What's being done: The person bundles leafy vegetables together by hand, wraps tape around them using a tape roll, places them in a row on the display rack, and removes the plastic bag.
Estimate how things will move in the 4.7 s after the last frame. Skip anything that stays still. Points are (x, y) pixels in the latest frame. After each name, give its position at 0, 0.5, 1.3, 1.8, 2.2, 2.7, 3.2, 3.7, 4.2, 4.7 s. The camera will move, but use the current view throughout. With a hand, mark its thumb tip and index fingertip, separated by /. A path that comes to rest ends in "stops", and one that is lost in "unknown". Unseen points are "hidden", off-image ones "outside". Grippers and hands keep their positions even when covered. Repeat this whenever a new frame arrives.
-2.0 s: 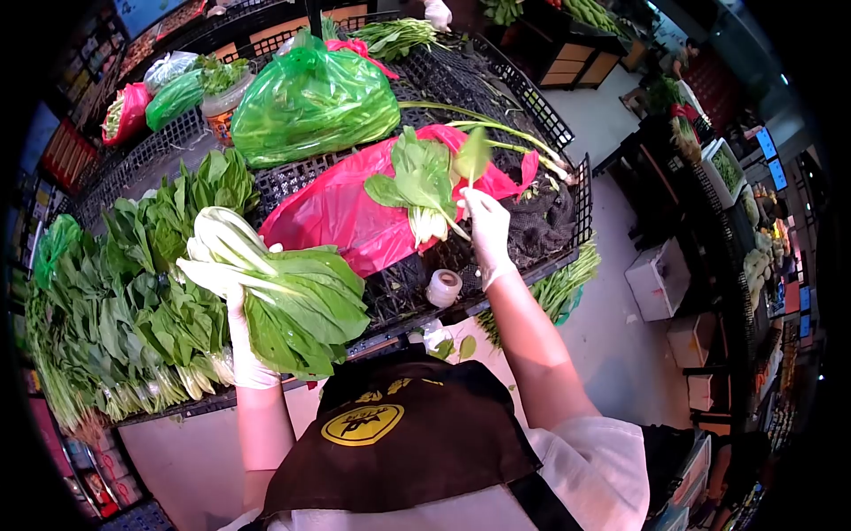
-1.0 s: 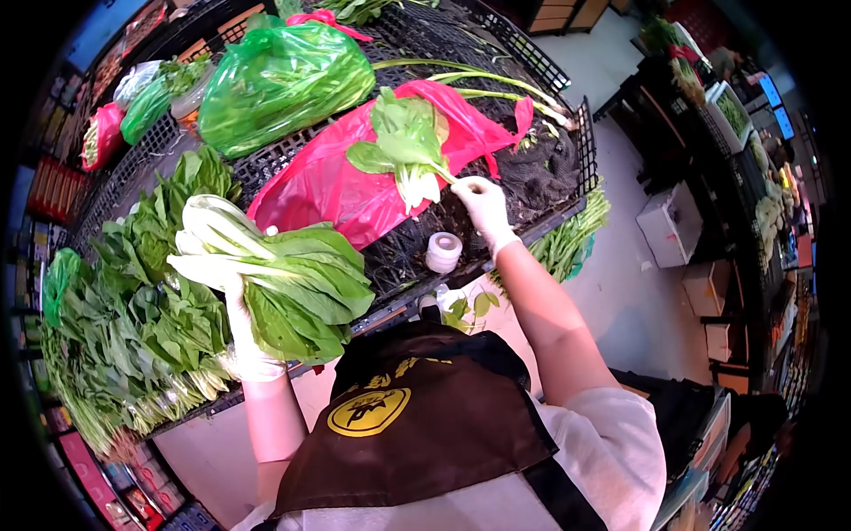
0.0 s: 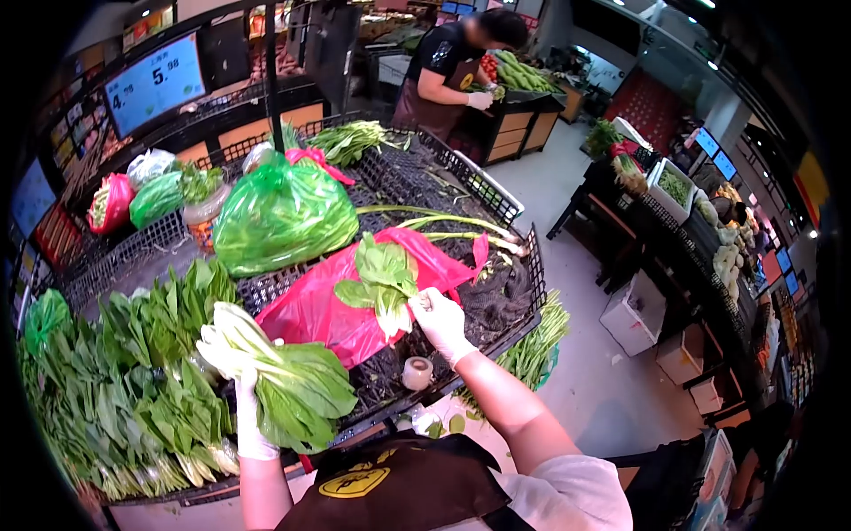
large bok choy bunch: (282, 377) (286, 361) (290, 370) (285, 370) (256, 399) (254, 410) (257, 406) (261, 418) (265, 411) (282, 344)
small bok choy head: (380, 283) (380, 283) (380, 283) (380, 283) (374, 280) (374, 281) (378, 277) (381, 279) (403, 235) (335, 324)
long-stemmed bok choy leaf: (396, 276) (417, 305) (298, 373) hidden hidden hidden hidden hidden hidden hidden
left hand: (248, 365)/(265, 339) (272, 353)/(281, 322) (263, 343)/(290, 321) (258, 353)/(271, 326) (223, 385)/(248, 365) (211, 404)/(229, 381) (215, 401)/(229, 375) (222, 419)/(235, 393) (231, 409)/(242, 382) (282, 327)/(251, 303)
right hand: (412, 300)/(421, 300) (421, 261)/(422, 248) (277, 356)/(251, 313) (258, 390)/(250, 321) (378, 325)/(369, 319) (385, 316)/(378, 315) (394, 326)/(374, 313) (403, 308)/(377, 314) (407, 241)/(392, 220) (249, 346)/(256, 275)

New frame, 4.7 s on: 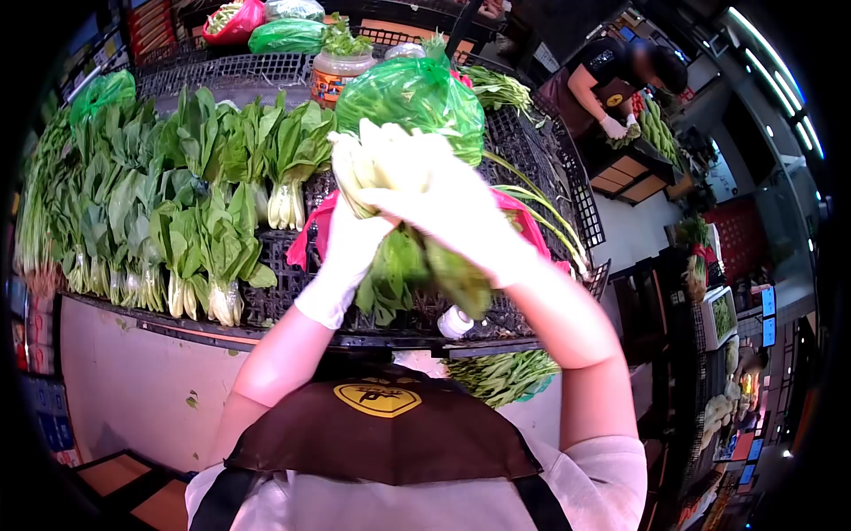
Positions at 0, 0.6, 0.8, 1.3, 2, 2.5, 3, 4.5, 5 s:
large bok choy bunch: (394, 219) (355, 245) (363, 251) (343, 259) (353, 240) (374, 251) (383, 257) (342, 255) (359, 260)
small bok choy leaf: hidden (503, 228) (503, 228) (487, 218) (555, 228) (369, 221) hidden hidden hidden
tape roll: (456, 321) (456, 321) (456, 321) (456, 321) (456, 321) (456, 321) hidden (476, 259) (445, 234)
left hand: (400, 204)/(374, 165) (353, 220)/(362, 198) (362, 240)/(358, 205) (329, 217)/(350, 206) (335, 218)/(355, 203) (365, 206)/(389, 204) (376, 213)/(393, 216) (334, 207)/(357, 194) (345, 221)/(375, 201)
right hand: (377, 198)/(417, 139) (338, 191)/(381, 159) (341, 188)/(387, 170) (477, 218)/(476, 209) (577, 203)/(581, 205) (355, 204)/(372, 179) (374, 203)/(403, 169) (476, 278)/(483, 229) (433, 248)/(426, 198)

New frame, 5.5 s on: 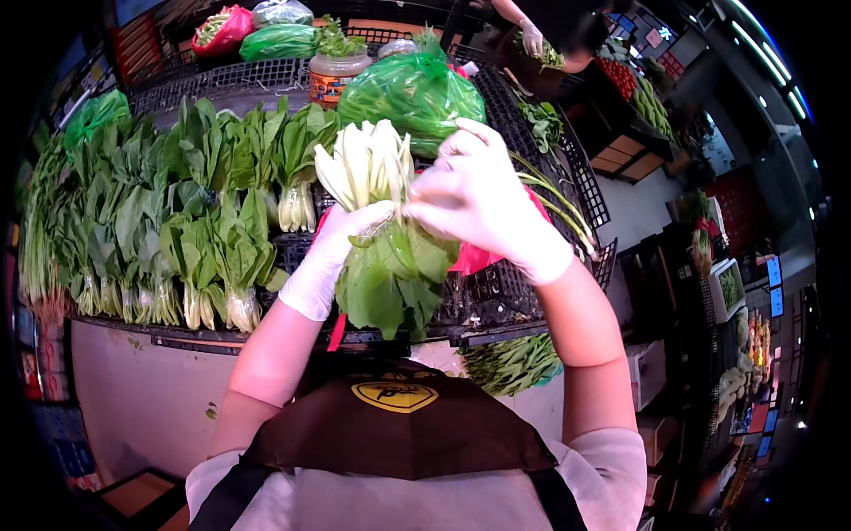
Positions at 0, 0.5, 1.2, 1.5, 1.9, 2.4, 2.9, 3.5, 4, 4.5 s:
large bok choy bunch: (386, 228) (365, 239) (337, 258) (372, 339) (316, 234) (317, 226) (423, 244) (420, 226) (416, 326) (431, 262)
tape roll: (436, 199) (419, 221) (428, 222) (438, 241) (426, 265) (419, 255) (433, 253) (446, 252) (425, 196) (453, 252)
left hand: (388, 210)/(393, 184) (373, 215)/(391, 198) (369, 253)/(369, 239) (400, 341)/(417, 316) (349, 221)/(364, 207) (357, 199)/(370, 194) (421, 230)/(398, 160) (415, 238)/(402, 173) (407, 307)/(415, 279) (413, 229)/(408, 216)
right hand: (416, 217)/(421, 199) (429, 242)/(382, 176) (429, 238)/(410, 181) (434, 255)/(412, 231) (419, 290)/(405, 236) (430, 279)/(413, 208) (435, 216)/(443, 192) (448, 261)/(443, 210) (439, 227)/(417, 187) (430, 215)/(426, 196)

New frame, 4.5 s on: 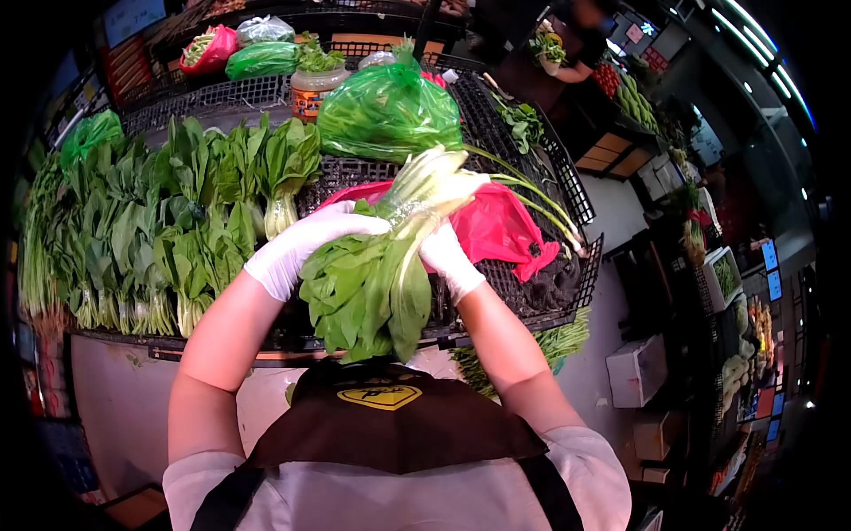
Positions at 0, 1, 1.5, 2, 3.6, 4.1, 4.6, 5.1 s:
large bok choy bunch: (386, 252) (402, 256) (270, 221) (224, 234) (585, 331) stops
tape roll: (428, 252) (425, 262) (424, 267) (384, 259) (510, 291) (552, 416) (612, 446) (656, 410)
pink plastic bag: (485, 228) (485, 228) (485, 228) (438, 220) (527, 250) (529, 332) (635, 419) (668, 391)
left hand: (381, 228)/(380, 219) (363, 267)/(392, 235) (199, 170)/(270, 182) (243, 272)/(262, 263) (503, 255)/(495, 236) (509, 319)/(509, 309) (637, 406)/(638, 408) (667, 379)/(659, 381)
right hand: (403, 217)/(399, 199) (395, 235)/(399, 193) (400, 248)/(414, 229) (372, 237)/(370, 248) (504, 264)/(504, 251) (561, 395)/(554, 372) (618, 430)/(620, 426) (661, 397)/(659, 394)

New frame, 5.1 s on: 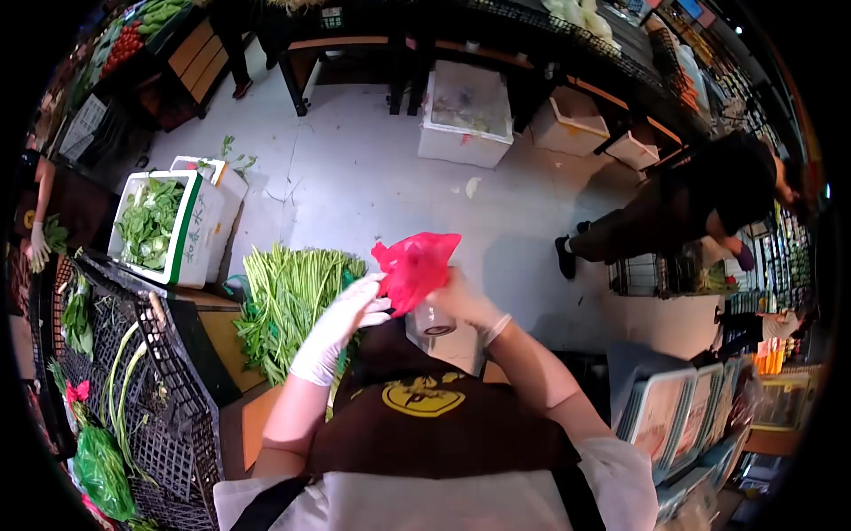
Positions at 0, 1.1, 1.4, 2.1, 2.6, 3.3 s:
tape roll: (433, 316) (439, 138) (343, 247) (244, 477) outside outside
pink plastic bag: (415, 268) (458, 99) hidden hidden hidden hidden
left hand: (370, 282)/(379, 277) (337, 270)/(339, 265) (361, 447)/(354, 434) outside outside outside
right hand: (414, 291)/(414, 277) (421, 129)/(424, 138) (310, 256)/(316, 259) (228, 490)/(221, 478) outside/(208, 521) outside

